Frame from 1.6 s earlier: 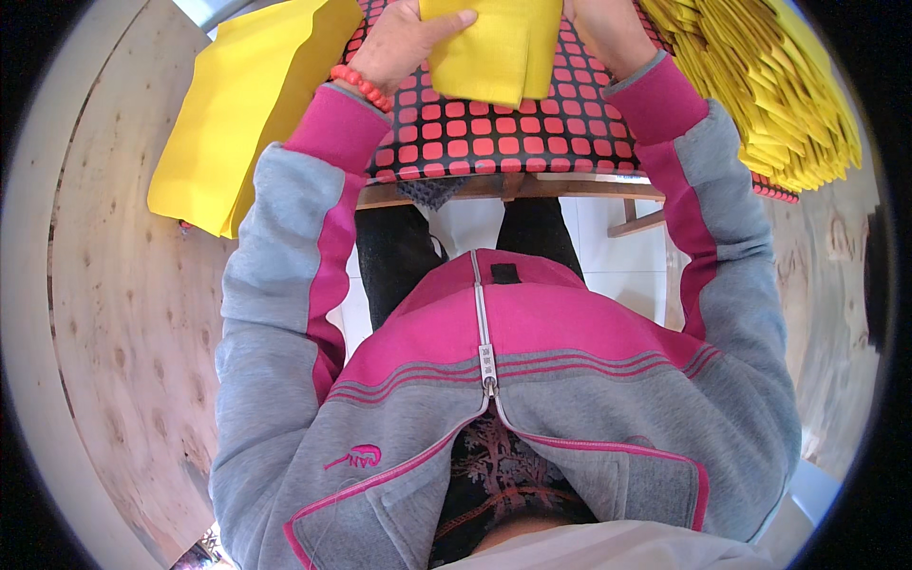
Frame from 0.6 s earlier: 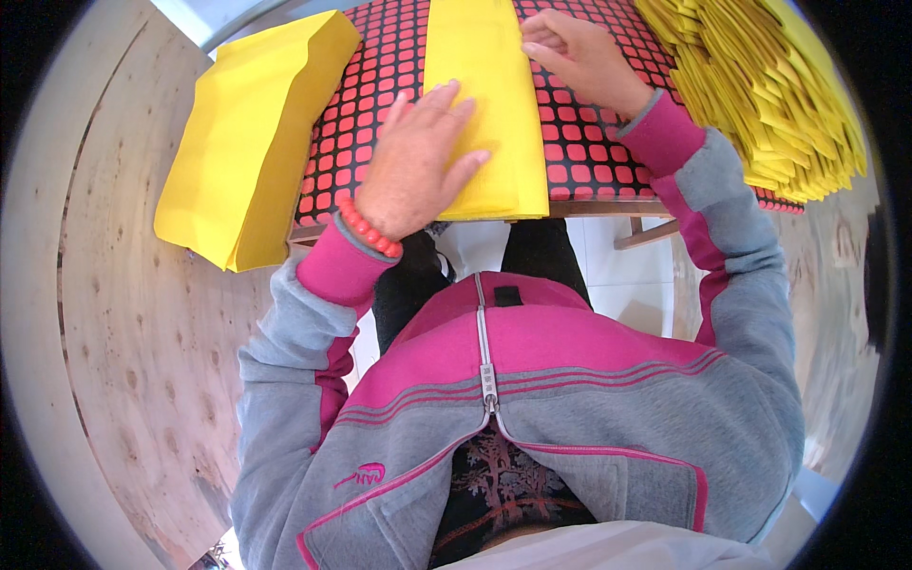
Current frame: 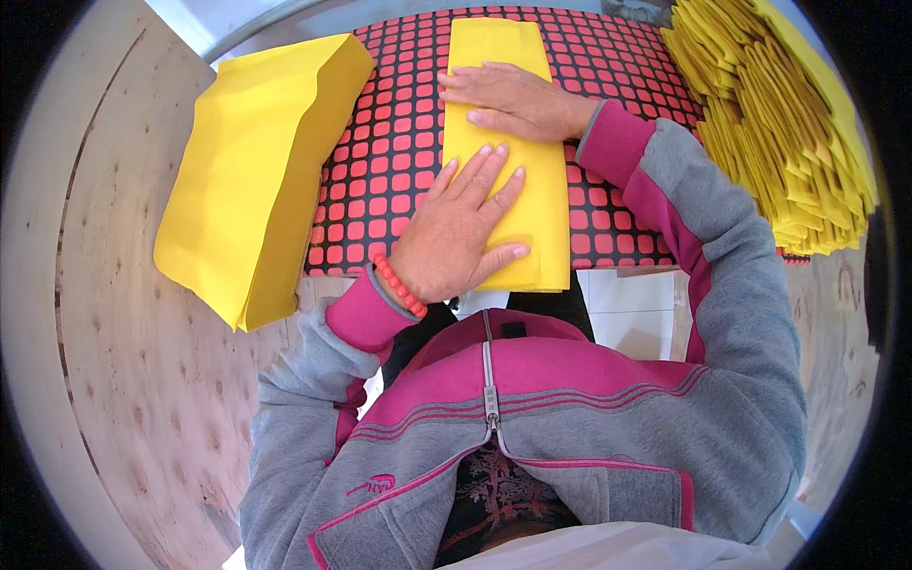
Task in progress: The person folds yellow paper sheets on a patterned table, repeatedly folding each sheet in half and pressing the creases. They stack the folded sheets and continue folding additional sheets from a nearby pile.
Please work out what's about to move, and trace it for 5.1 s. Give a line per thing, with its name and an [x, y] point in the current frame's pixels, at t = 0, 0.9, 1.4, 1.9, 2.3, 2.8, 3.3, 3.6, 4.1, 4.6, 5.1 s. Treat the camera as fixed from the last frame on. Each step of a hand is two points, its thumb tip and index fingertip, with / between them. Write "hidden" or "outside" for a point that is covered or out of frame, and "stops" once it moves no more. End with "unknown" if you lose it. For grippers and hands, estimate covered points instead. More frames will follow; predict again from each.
folded yellow paper: [510, 150] [498, 172] [528, 196] [494, 150] [504, 145] [512, 146] [550, 169] [559, 168] [581, 232] [597, 233] [804, 70]
left hand: [519, 249]/[521, 172] [475, 114]/[469, 81] [516, 256]/[529, 192] [466, 337]/[486, 312] [420, 255]/[474, 268] [467, 246]/[505, 263] [559, 299]/[571, 331] [576, 304]/[586, 333] [579, 267]/[587, 290] [574, 265]/[582, 300] [542, 275]/[560, 313]
right hand: [474, 118]/[448, 95] [467, 43]/[453, 24] [467, 36]/[454, 17] [472, 22]/[466, 2] [547, 19]/[535, 10] [545, 325]/[528, 317] [570, 279]/[560, 252] [597, 269]/[589, 245] [648, 341]/[641, 300] [670, 315]/[669, 276] [867, 255]/[859, 228]

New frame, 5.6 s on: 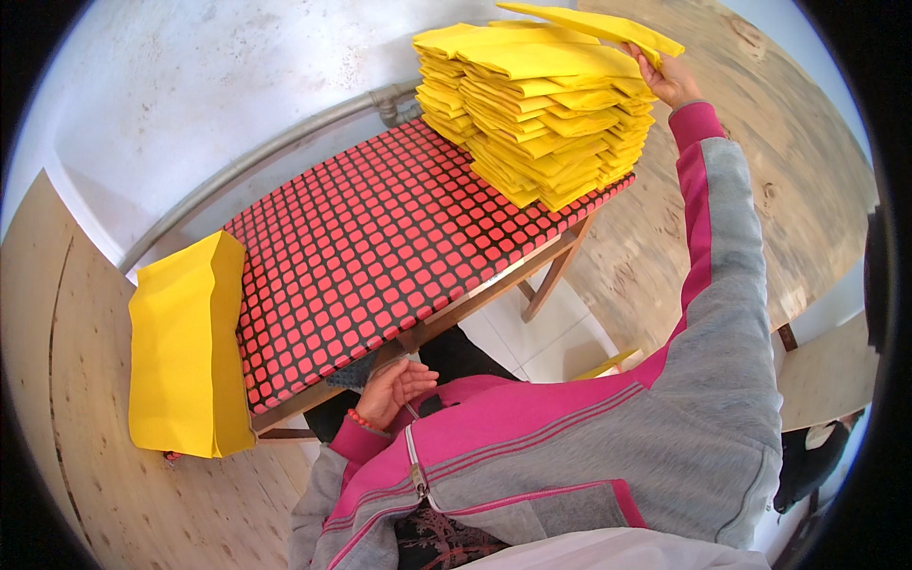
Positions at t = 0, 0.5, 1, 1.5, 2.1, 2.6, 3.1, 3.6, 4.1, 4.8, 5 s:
folded yellow paper: [596, 24] [583, 35] [597, 52] hidden hidden hidden hidden hidden hidden hidden hidden
bunch of unfolded yellow paper sheets: [175, 342] [175, 342] [175, 342] [175, 342] [175, 342] [175, 342] [175, 342] [192, 383] [194, 391] [188, 385] [187, 383]
left hand: [398, 356]/[422, 368] [397, 359]/[420, 369] [401, 362]/[423, 372] [383, 376]/[402, 378] [347, 435]/[359, 430] [333, 444]/[348, 441] [175, 472]/[174, 455] [193, 454]/[191, 435] [208, 464]/[207, 445] [200, 444]/[197, 442] [200, 444]/[196, 441]
right hand: [646, 44]/[633, 39] [633, 47]/[620, 45] [657, 72]/[650, 80] [576, 260]/[571, 272] [372, 369]/[364, 363] [370, 365]/[366, 357] [312, 448]/[308, 437] [220, 441]/[204, 438] [213, 433]/[209, 430] [217, 437]/[202, 428] [217, 436]/[212, 430]

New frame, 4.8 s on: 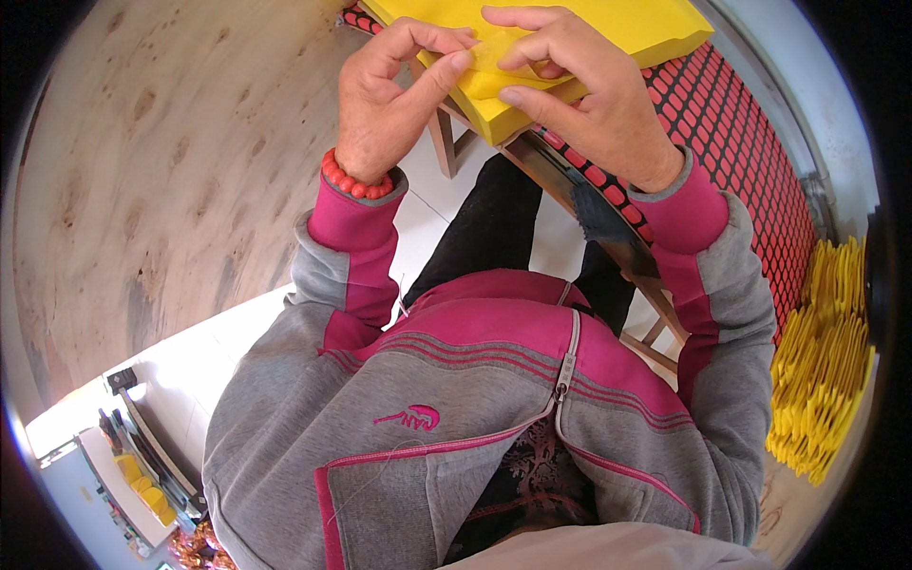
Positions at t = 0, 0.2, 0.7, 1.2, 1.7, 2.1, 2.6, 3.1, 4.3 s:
bunch of unfolded yellow paper sheets: [520, 11] [520, 9] [523, 12] [517, 15] [504, 29] [497, 30] [499, 33] [501, 28] [512, 34]
left hand: [460, 58]/[458, 52] [458, 58]/[459, 50] [462, 70]/[466, 63] [449, 59]/[451, 45] [464, 65]/[465, 55] [447, 59]/[446, 49] [442, 70]/[459, 69] [448, 85]/[470, 70] [463, 73]/[464, 63]
right hand: [514, 94]/[520, 65] [511, 91]/[518, 79] [515, 85]/[530, 67] [513, 91]/[519, 75] [518, 87]/[533, 67] [512, 89]/[522, 76] [510, 93]/[514, 76] [513, 83]/[524, 73] [567, 266]/[568, 247]

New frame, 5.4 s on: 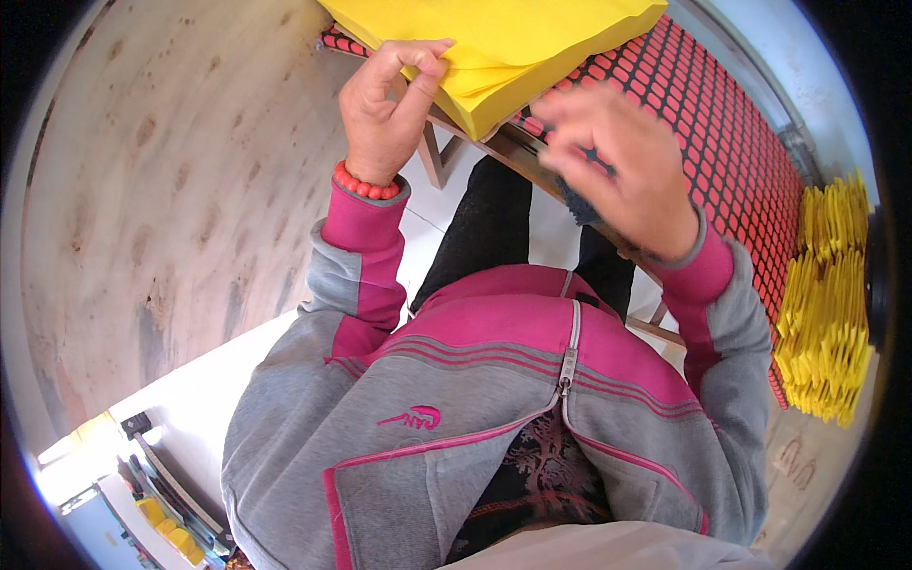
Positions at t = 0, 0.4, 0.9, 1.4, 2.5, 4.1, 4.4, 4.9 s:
bunch of unfolded yellow paper sheets: [484, 17] [477, 14] [483, 14] [484, 12] [482, 14] [468, 16] [478, 24] [465, 47]
left hand: [438, 65]/[437, 59] [424, 76]/[452, 66] [441, 82]/[446, 69] [445, 82]/[444, 71] [440, 76]/[445, 70] [449, 84]/[444, 74] [438, 83]/[441, 72] [411, 73]/[417, 56]
right hand: [555, 155]/[564, 145] [485, 90]/[484, 69] [486, 75]/[494, 64] [483, 78]/[491, 66] [479, 67]/[483, 61] [508, 41]/[501, 33] [538, 266]/[537, 252] [590, 224]/[586, 207]

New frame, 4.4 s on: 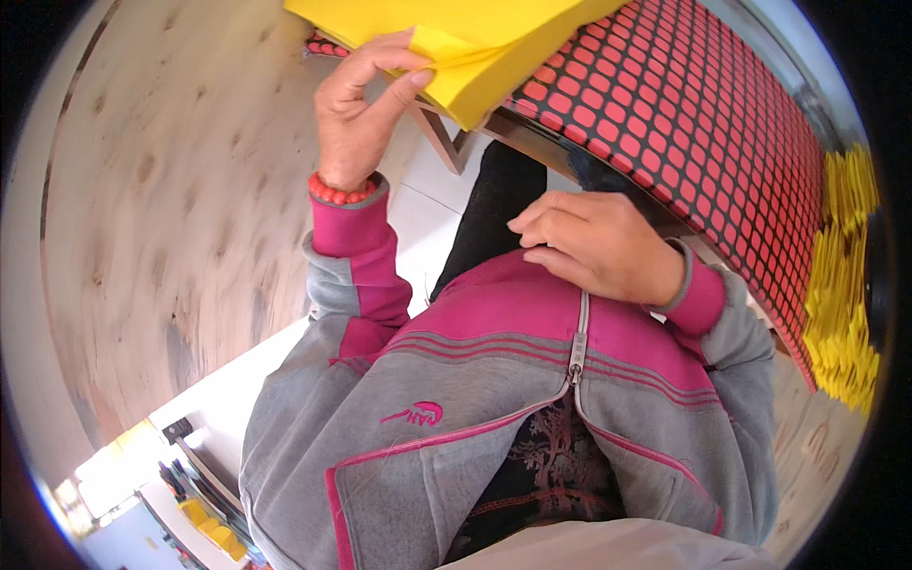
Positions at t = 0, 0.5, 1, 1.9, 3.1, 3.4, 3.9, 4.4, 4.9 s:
bunch of unfolded yellow paper sheets: [449, 11] [443, 36] [457, 6] [416, 7] [438, 1] [436, 2] [426, 15] [433, 15] [458, 52]
left hand: [419, 78]/[419, 67] [392, 71]/[395, 53] [423, 79]/[423, 69] [430, 75]/[427, 64] [438, 80]/[422, 59] [438, 77]/[423, 58] [409, 54]/[397, 43] [407, 74]/[422, 64] [405, 76]/[426, 54]
right hand: [543, 255]/[542, 240] [606, 202]/[600, 185] [599, 195]/[603, 175] [461, 74]/[450, 28] [457, 52]/[461, 41] [464, 33]/[458, 27] [482, 77]/[481, 56] [467, 76]/[465, 63] [517, 224]/[509, 203]

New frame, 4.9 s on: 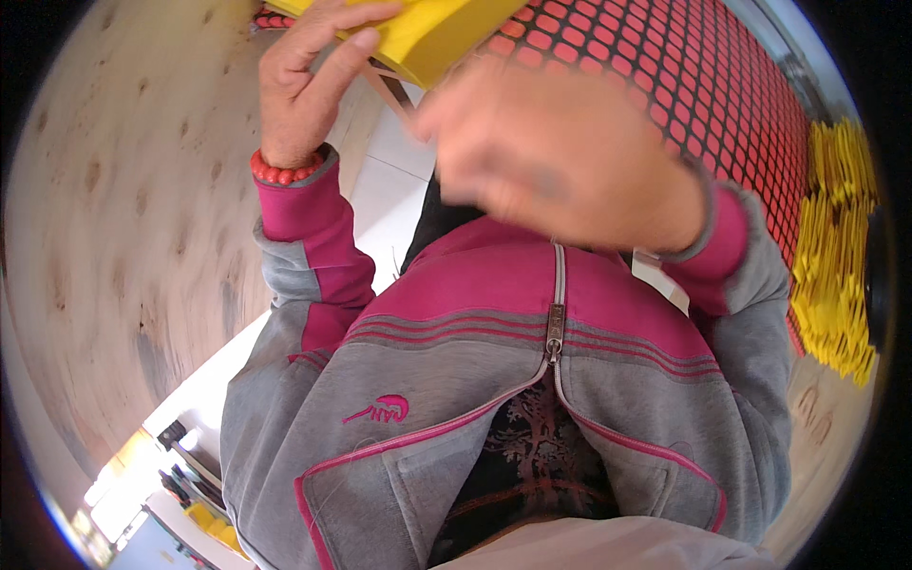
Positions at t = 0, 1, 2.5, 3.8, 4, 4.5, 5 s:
bunch of unfolded yellow paper sheets: [413, 9] outside outside outside outside outside outside
left hand: [355, 39]/[378, 13] [343, 7]/outside [368, 35]/[367, 25] [377, 28]/[363, 28] [375, 25]/[363, 28] [357, 26]/[360, 21] [369, 30]/[366, 12]
right hand: [487, 190]/[476, 167] [564, 172]/[571, 159] [418, 30]/[429, 7] [420, 44]/[416, 22] [413, 34]/[414, 16] [407, 16]/[417, 1] outside

